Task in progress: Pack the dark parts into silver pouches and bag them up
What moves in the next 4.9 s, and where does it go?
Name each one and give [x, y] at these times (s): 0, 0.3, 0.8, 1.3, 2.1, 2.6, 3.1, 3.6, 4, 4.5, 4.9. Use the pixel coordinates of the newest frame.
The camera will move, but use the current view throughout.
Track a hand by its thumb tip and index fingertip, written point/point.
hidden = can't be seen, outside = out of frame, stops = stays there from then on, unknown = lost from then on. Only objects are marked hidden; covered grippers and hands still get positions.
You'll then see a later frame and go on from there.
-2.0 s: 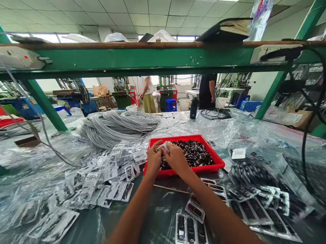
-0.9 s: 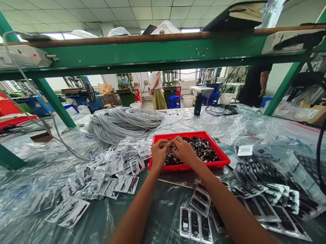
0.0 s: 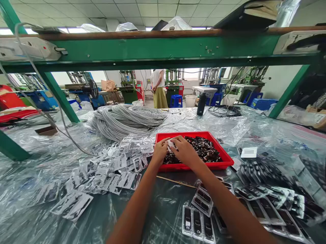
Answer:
thin wooden stick: [176, 182] [176, 182] [176, 182] [175, 182] [175, 169] [169, 186] [163, 187] [173, 172] [165, 182] [166, 184] [163, 175]
silver blister pouch: [198, 224] [198, 224] [198, 224] [198, 224] [171, 206] [162, 209] [160, 208] [165, 202] stops
left hand: [171, 140]/[172, 139] [171, 140]/[170, 137] [167, 139]/[169, 136] [165, 186]/[166, 179] [170, 221]/[163, 193] [167, 214]/[163, 204] [165, 212]/[163, 205] [171, 207]/[164, 194] [169, 206]/[163, 195] [168, 205]/[163, 196] [171, 204]/[161, 196]
right hand: [172, 146]/[170, 142] [169, 147]/[168, 141] [178, 142]/[177, 141] [171, 180]/[171, 186] [162, 158]/[174, 172] [156, 182]/[166, 196] [150, 187]/[162, 197] [162, 167]/[171, 179] [154, 177]/[164, 187] [154, 179]/[164, 190] [155, 179]/[167, 183]

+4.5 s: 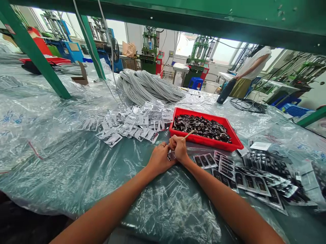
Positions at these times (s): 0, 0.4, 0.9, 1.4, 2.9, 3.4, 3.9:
thin wooden stick: [183, 140] [181, 133] [188, 134] [180, 144] [171, 181] stops
silver blister pouch: [172, 155] [173, 155] [174, 153] [163, 150] [186, 120] stops
left hand: [175, 159]/[172, 152] [177, 159]/[171, 152] [178, 158]/[174, 152] [167, 149]/[162, 142] [190, 115]/[186, 115] [184, 115]/[183, 116] [191, 115]/[188, 112]
right hand: [172, 135]/[177, 146] [171, 136]/[181, 142] [177, 133]/[182, 142] [176, 144]/[180, 146] [186, 120]/[185, 116] [190, 121]/[185, 116] [187, 119]/[186, 117]

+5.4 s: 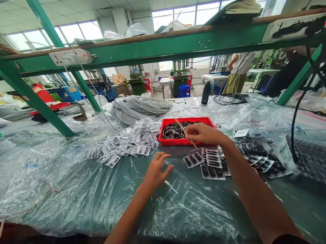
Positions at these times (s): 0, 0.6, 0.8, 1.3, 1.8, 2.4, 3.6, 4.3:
thin wooden stick: [186, 134] [181, 125] [176, 132] [179, 138] [179, 139] [180, 140] [181, 135] [180, 159]
silver blister pouch: [194, 159] [178, 154] [177, 155] [174, 158] [174, 159] [174, 159] [175, 156] [171, 126]
left hand: [171, 164]/[170, 156] [175, 158]/[171, 150] [178, 160]/[173, 152] [178, 161]/[174, 157] [176, 163]/[173, 158] [178, 162]/[173, 159] [177, 162]/[172, 154] [171, 124]/[170, 124]
right hand: [185, 139]/[187, 140] [172, 127]/[180, 136] [169, 137]/[168, 140] [171, 138]/[170, 145] [172, 145]/[173, 151] [171, 144]/[172, 151] [174, 140]/[178, 145] [172, 128]/[169, 125]

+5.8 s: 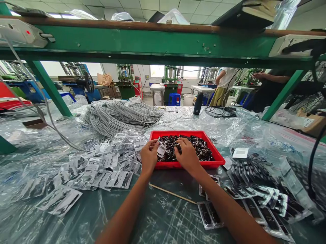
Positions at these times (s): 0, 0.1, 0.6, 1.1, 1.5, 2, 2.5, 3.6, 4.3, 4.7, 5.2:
thin wooden stick: [173, 194] [173, 194] [173, 194] [173, 194] [173, 194] [173, 194] [173, 162] [169, 173] [169, 179] [170, 181] [170, 176]
silver blister pouch: [161, 149] [166, 144] [167, 142] [167, 149] [170, 150] hidden hidden hidden hidden hidden hidden
silver blister pouch: [210, 215] [210, 215] [210, 215] [210, 215] [210, 215] [210, 215] [210, 215] [164, 209] [163, 200] stops
left hand: [160, 142]/[159, 141] [163, 143]/[162, 140] [168, 146]/[166, 138] [170, 147]/[168, 141] [171, 151]/[170, 145] [129, 137]/[132, 130] [188, 215]/[187, 205] [159, 224]/[163, 197] [167, 215]/[161, 196] [164, 207]/[160, 197] [166, 210]/[160, 200]
right hand: [175, 147]/[172, 143] [168, 151]/[164, 145] [168, 151]/[166, 145] [166, 153]/[166, 150] [171, 153]/[169, 153] [180, 148]/[172, 147] [174, 168]/[172, 170] [159, 161]/[162, 178] [156, 171]/[161, 192] [152, 178]/[159, 198] [154, 172]/[160, 189]

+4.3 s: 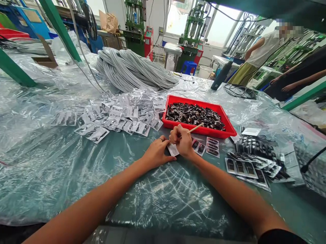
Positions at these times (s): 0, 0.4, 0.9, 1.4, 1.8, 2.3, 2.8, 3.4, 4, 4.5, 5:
thin wooden stick: [188, 132] [187, 134] [188, 131] [189, 135] [181, 132] [190, 128] [189, 125] [188, 127] [185, 141] [187, 136] [187, 136]
silver blister pouch: [173, 150] [172, 150] [172, 149] [170, 148] [168, 147] [172, 148] [173, 147] [172, 147] [163, 136] [188, 112] [184, 111]
left hand: [175, 159]/[171, 147] [173, 154]/[170, 148] [175, 156]/[170, 149] [174, 154]/[170, 148] [173, 153]/[169, 147] [175, 153]/[170, 144] [173, 154]/[168, 146] [176, 151]/[172, 145] [163, 129]/[163, 131] [192, 105]/[189, 105] [185, 109]/[182, 106]
right hand: [179, 123]/[178, 141] [172, 128]/[175, 145] [174, 125]/[176, 139] [174, 129]/[176, 144] [166, 133]/[174, 144] [174, 125]/[177, 136] [175, 127]/[183, 137] [174, 127]/[179, 138] [180, 132]/[178, 131] [190, 106]/[188, 105] [194, 112]/[189, 106]

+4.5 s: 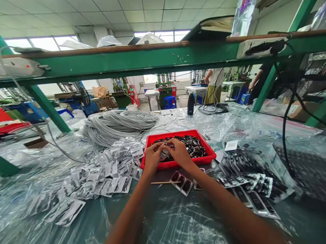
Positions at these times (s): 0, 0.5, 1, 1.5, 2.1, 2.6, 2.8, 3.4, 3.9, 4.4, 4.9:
thin wooden stick: [167, 182] [167, 182] [167, 182] [167, 182] [167, 182] [167, 182] [158, 185] [173, 150] [172, 159] [153, 182] [149, 190]
silver blister pouch: [166, 150] [164, 149] [164, 153] [164, 142] [165, 144] hidden hidden hidden hidden hidden hidden
silver blister pouch: [181, 182] [181, 182] [181, 182] [181, 182] [181, 182] [181, 182] [183, 183] [186, 185] [165, 200] [162, 198] [158, 200]
left hand: [165, 145]/[165, 144] [163, 148]/[162, 144] [165, 147]/[165, 144] [160, 145]/[160, 140] [165, 149]/[164, 144] [119, 145]/[118, 138] [122, 151]/[123, 145] [184, 193]/[188, 179] [161, 185]/[159, 178] [164, 205]/[160, 194] [164, 203]/[160, 197]
right hand: [164, 145]/[164, 145] [172, 148]/[166, 144] [165, 148]/[163, 149] [165, 151]/[159, 145] [164, 148]/[164, 148] [159, 164]/[157, 163] [159, 178]/[156, 177] [175, 149]/[173, 151] [160, 150]/[163, 161] [151, 173]/[156, 189] [148, 183]/[157, 196]

